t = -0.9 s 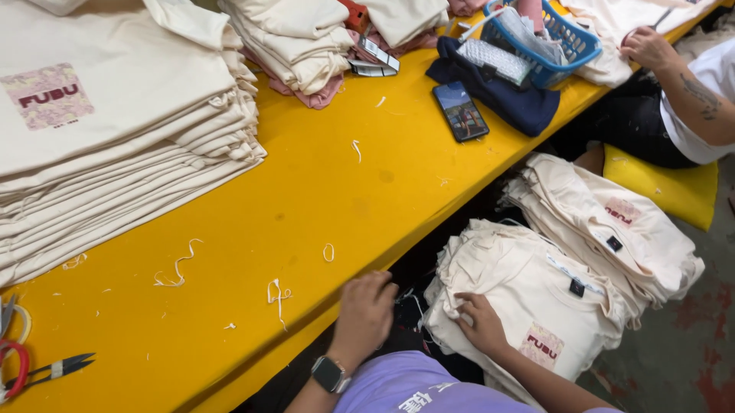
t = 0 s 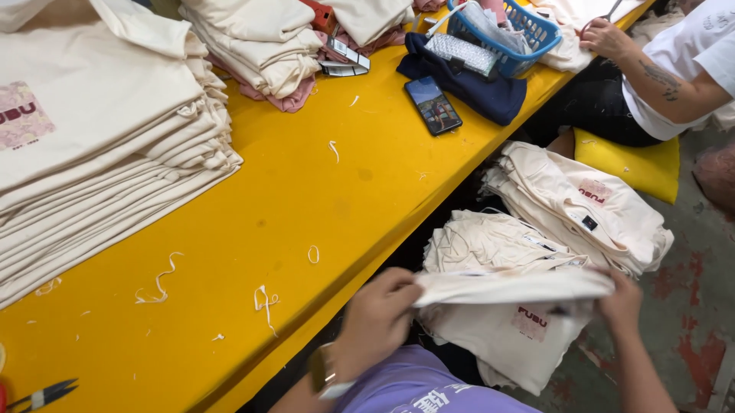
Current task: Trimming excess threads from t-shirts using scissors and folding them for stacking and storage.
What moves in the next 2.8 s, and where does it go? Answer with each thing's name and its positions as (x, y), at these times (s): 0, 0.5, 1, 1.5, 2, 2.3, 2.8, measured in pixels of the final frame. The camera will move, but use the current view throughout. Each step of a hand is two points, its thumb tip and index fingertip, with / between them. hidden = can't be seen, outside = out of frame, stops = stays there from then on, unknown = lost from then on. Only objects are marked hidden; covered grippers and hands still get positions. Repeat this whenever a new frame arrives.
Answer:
cream FUBU t-shirt: (517, 307) (155, 182) (256, 274) (270, 270) (280, 255) (280, 256) (281, 249)
right hand: (596, 288)/(587, 267) (389, 30)/(383, 22) (393, 190)/(390, 179) (349, 181)/(365, 165) (380, 157)/(391, 141) (381, 156)/(383, 146) (403, 160)/(404, 131)

